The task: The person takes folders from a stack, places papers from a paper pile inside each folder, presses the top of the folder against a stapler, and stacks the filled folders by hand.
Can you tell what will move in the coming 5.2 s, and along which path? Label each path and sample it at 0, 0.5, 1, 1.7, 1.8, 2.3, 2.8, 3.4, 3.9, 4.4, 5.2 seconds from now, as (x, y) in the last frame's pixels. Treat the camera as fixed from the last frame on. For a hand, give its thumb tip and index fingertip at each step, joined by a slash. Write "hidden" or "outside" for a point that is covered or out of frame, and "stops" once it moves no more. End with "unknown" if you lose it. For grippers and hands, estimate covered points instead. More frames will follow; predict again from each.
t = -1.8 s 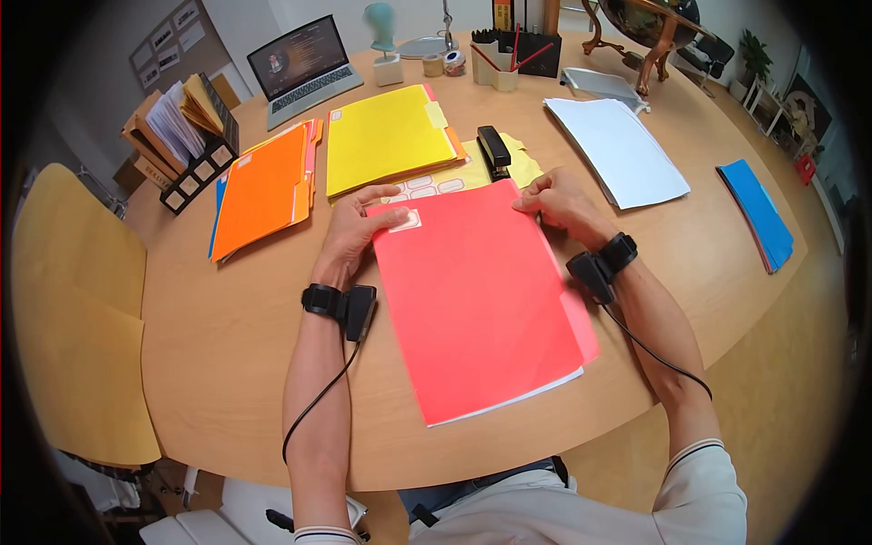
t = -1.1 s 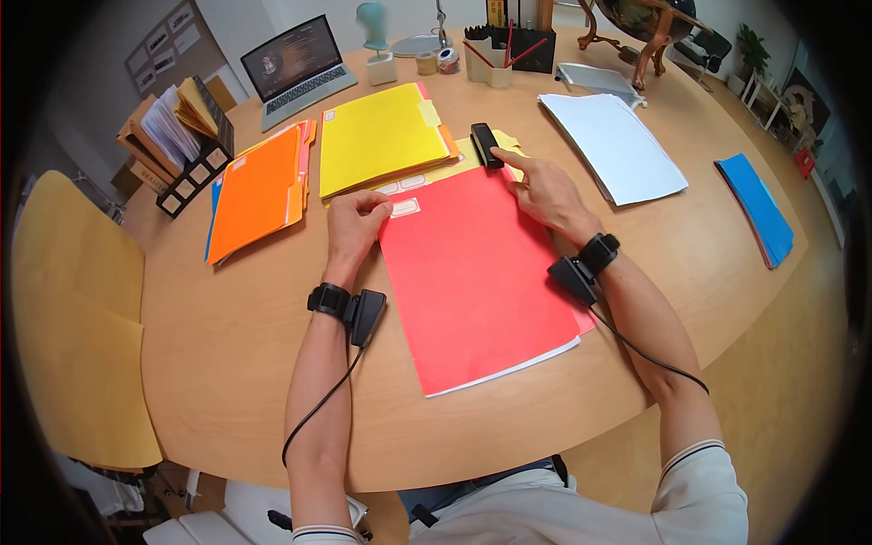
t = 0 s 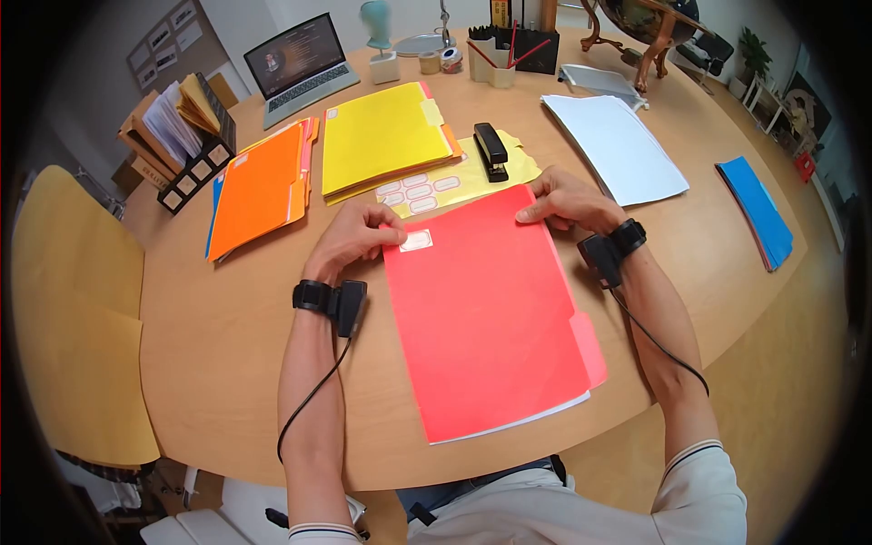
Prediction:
red folder: (488, 313) (443, 143) (296, 111) (244, 193) (242, 193) (246, 176) stops
yellow folder: (383, 135) (383, 135) (383, 135) (383, 135) (383, 135) (383, 135) (374, 145) (368, 145) (447, 169) (465, 259) (465, 276)
left hand: (402, 234)/(401, 228) (322, 180)/(389, 181) (338, 172)/(363, 180) (281, 192)/(295, 214) (290, 195)/(299, 221) (300, 200)/(306, 205) (342, 210)/(331, 184) (315, 191)/(313, 188) (377, 245)/(382, 195) (337, 173)/(346, 171) (352, 169)/(380, 196)
right hand: (521, 217)/(532, 218) (559, 146)/(552, 155) (557, 139)/(534, 141) (545, 149)/(527, 151) (545, 151)/(525, 151) (542, 153)/(523, 155) (541, 154)/(523, 160) (538, 156)/(522, 163) (539, 149)/(520, 160) (520, 182)/(505, 196) (494, 217)/(484, 211)

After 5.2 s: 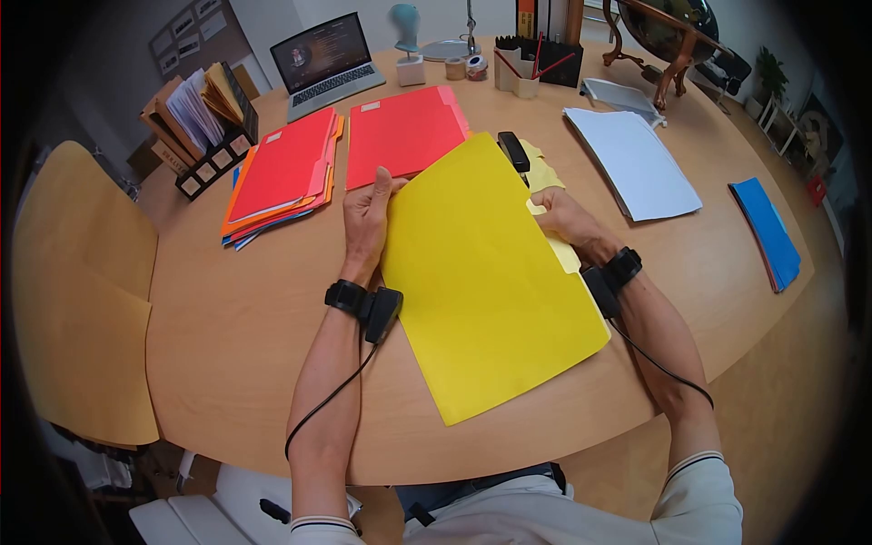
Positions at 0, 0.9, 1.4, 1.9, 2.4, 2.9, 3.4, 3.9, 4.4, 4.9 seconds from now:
yellow folder: (484, 279) (403, 318) (403, 320) (404, 321) (404, 319) (403, 318) (398, 325) (393, 331) (391, 322) (487, 299)
white paper sheet: hidden hidden (623, 152) (624, 149) (625, 148) (616, 126) (495, 220) (476, 277) (478, 299) (475, 417)
left hand: (381, 168)/(405, 196) (310, 188)/(336, 220) (322, 178)/(347, 218) (322, 174)/(349, 217) (327, 172)/(350, 217) (328, 176)/(349, 219) (326, 178)/(352, 215) (334, 175)/(360, 212) (359, 171)/(383, 210) (424, 251)/(402, 218)
right hand: (515, 224)/(505, 218) (579, 173)/(598, 181) (604, 172)/(620, 179) (615, 173)/(619, 176) (601, 174)/(617, 172) (626, 157)/(627, 163) (547, 140)/(540, 151) (517, 208)/(537, 222) (520, 242)/(551, 245) (527, 240)/(542, 252)

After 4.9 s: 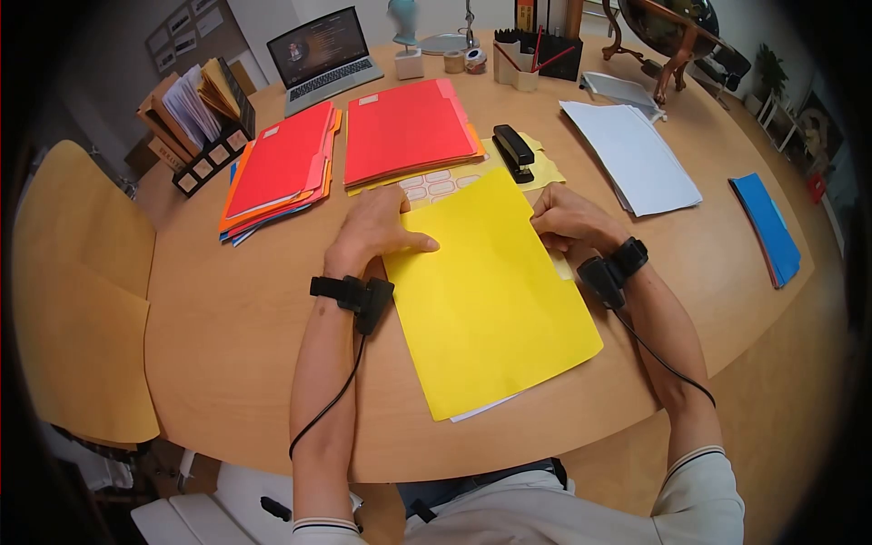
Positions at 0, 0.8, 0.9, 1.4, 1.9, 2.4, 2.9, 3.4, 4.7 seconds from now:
yellow folder: (488, 293) (498, 301) (503, 295) (500, 275) (497, 275) (505, 289) (499, 331) (450, 146) (273, 173)
white paper sheet: (477, 413) (482, 420) (487, 413) (472, 382) (462, 383) (475, 400) (448, 445) hidden hidden
left hand: (424, 245)/(401, 211) (439, 225)/(427, 215) (435, 217)/(423, 205) (414, 199)/(409, 197) (415, 197)/(413, 198) (415, 206)/(415, 206) (428, 244)/(427, 242) (305, 168)/(379, 156) (288, 179)/(309, 195)
right hand: (529, 233)/(543, 246) (526, 206)/(531, 194) (532, 203)/(539, 187) (537, 187)/(530, 147) (537, 188)/(526, 152) (539, 192)/(545, 178) (541, 234)/(545, 227) (568, 158)/(564, 164) (563, 159)/(548, 153)

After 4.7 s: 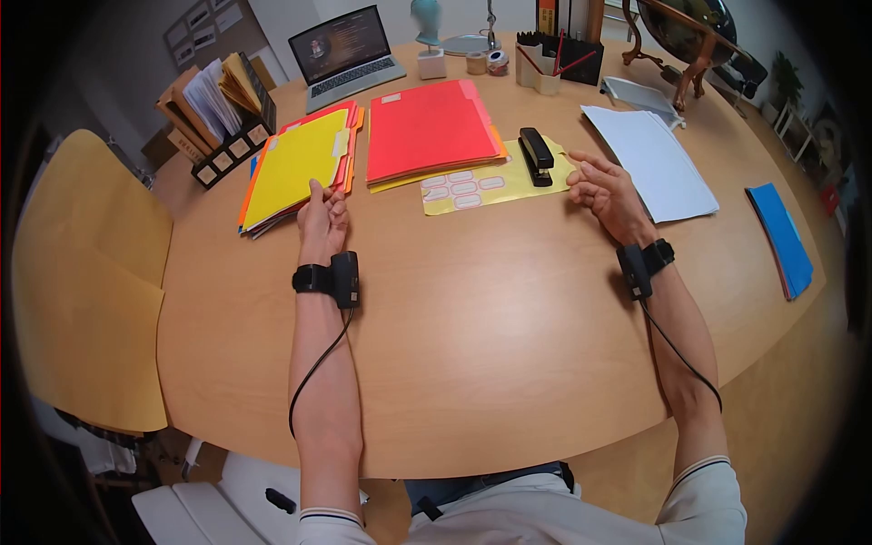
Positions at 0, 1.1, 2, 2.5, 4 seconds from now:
red folder: (428, 128) (422, 128) (526, 204) (503, 278) (426, 315)
left hand: (310, 174)/(330, 191) (366, 172)/(367, 172) (441, 216)/(447, 191) (441, 186)/(440, 192) (346, 164)/(374, 203)
right hand: (584, 163)/(570, 157) (581, 166)/(567, 166) (584, 161)/(565, 166) (534, 204)/(529, 225) (626, 175)/(635, 176)

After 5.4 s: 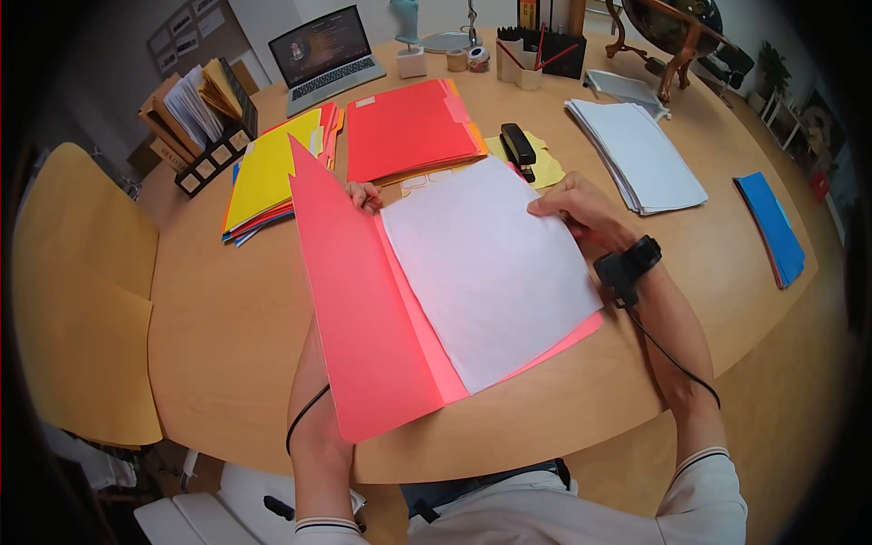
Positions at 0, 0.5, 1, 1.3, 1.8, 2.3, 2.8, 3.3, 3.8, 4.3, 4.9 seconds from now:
red folder: (406, 320) (462, 278) (499, 286) (500, 287) (505, 301) (504, 276) (504, 277) (512, 302) (509, 290) (460, 150) (280, 154)
white paper sheet: (488, 270) (544, 259) hidden hidden hidden hidden hidden hidden hidden hidden hidden
left hand: (340, 243)/(354, 260) (365, 164)/(387, 194) (429, 243)/(399, 217) (425, 237)/(404, 207) (439, 223)/(430, 195) (419, 203)/(415, 201) (414, 198)/(411, 200) (423, 228)/(419, 231) (409, 194)/(421, 188) (425, 210)/(435, 207) (301, 175)/(315, 176)
right hand: (531, 204)/(549, 220) (527, 230)/(558, 242) (530, 233)/(556, 245) (537, 222)/(553, 238) (537, 204)/(552, 209) (543, 188)/(544, 148) (544, 189)/(534, 152) (545, 201)/(554, 203) (553, 200)/(565, 204) (580, 152)/(568, 157) (577, 151)/(562, 151)

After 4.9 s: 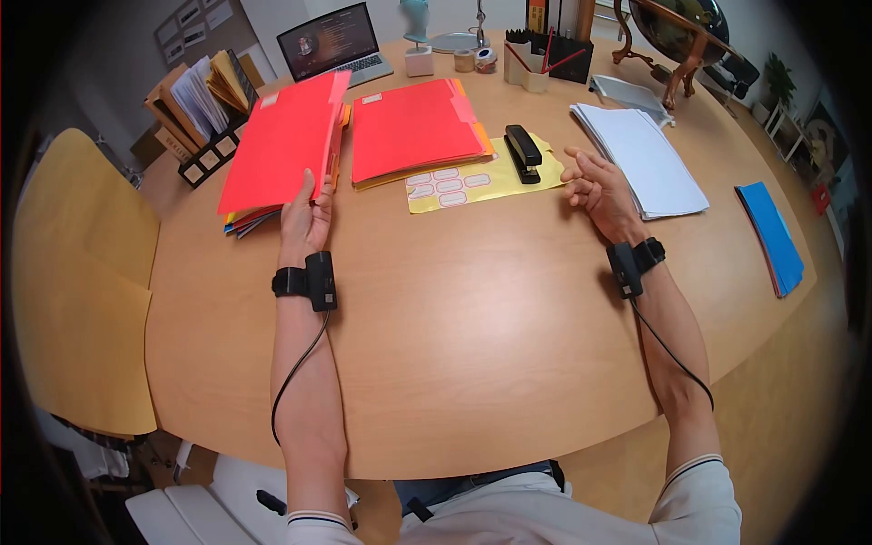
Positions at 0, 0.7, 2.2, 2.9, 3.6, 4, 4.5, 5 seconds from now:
red folder: (286, 147) (282, 166) stops
red folder: (413, 128) (413, 128) (404, 125) (518, 178) (493, 260) (485, 264) (483, 256) (401, 309)
left hand: (306, 168)/(320, 170) (296, 179)/(322, 187) (338, 174)/(332, 164) (427, 223)/(420, 196) (394, 163)/(404, 172) (387, 160)/(398, 194) (351, 157)/(377, 186) (337, 188)/(347, 206)
right hand: (581, 154)/(566, 154) (575, 158)/(561, 159) (570, 162)/(557, 170) (619, 142)/(582, 140) (551, 185)/(545, 192) (534, 196)/(519, 201) (515, 206)/(505, 204) (591, 160)/(607, 172)

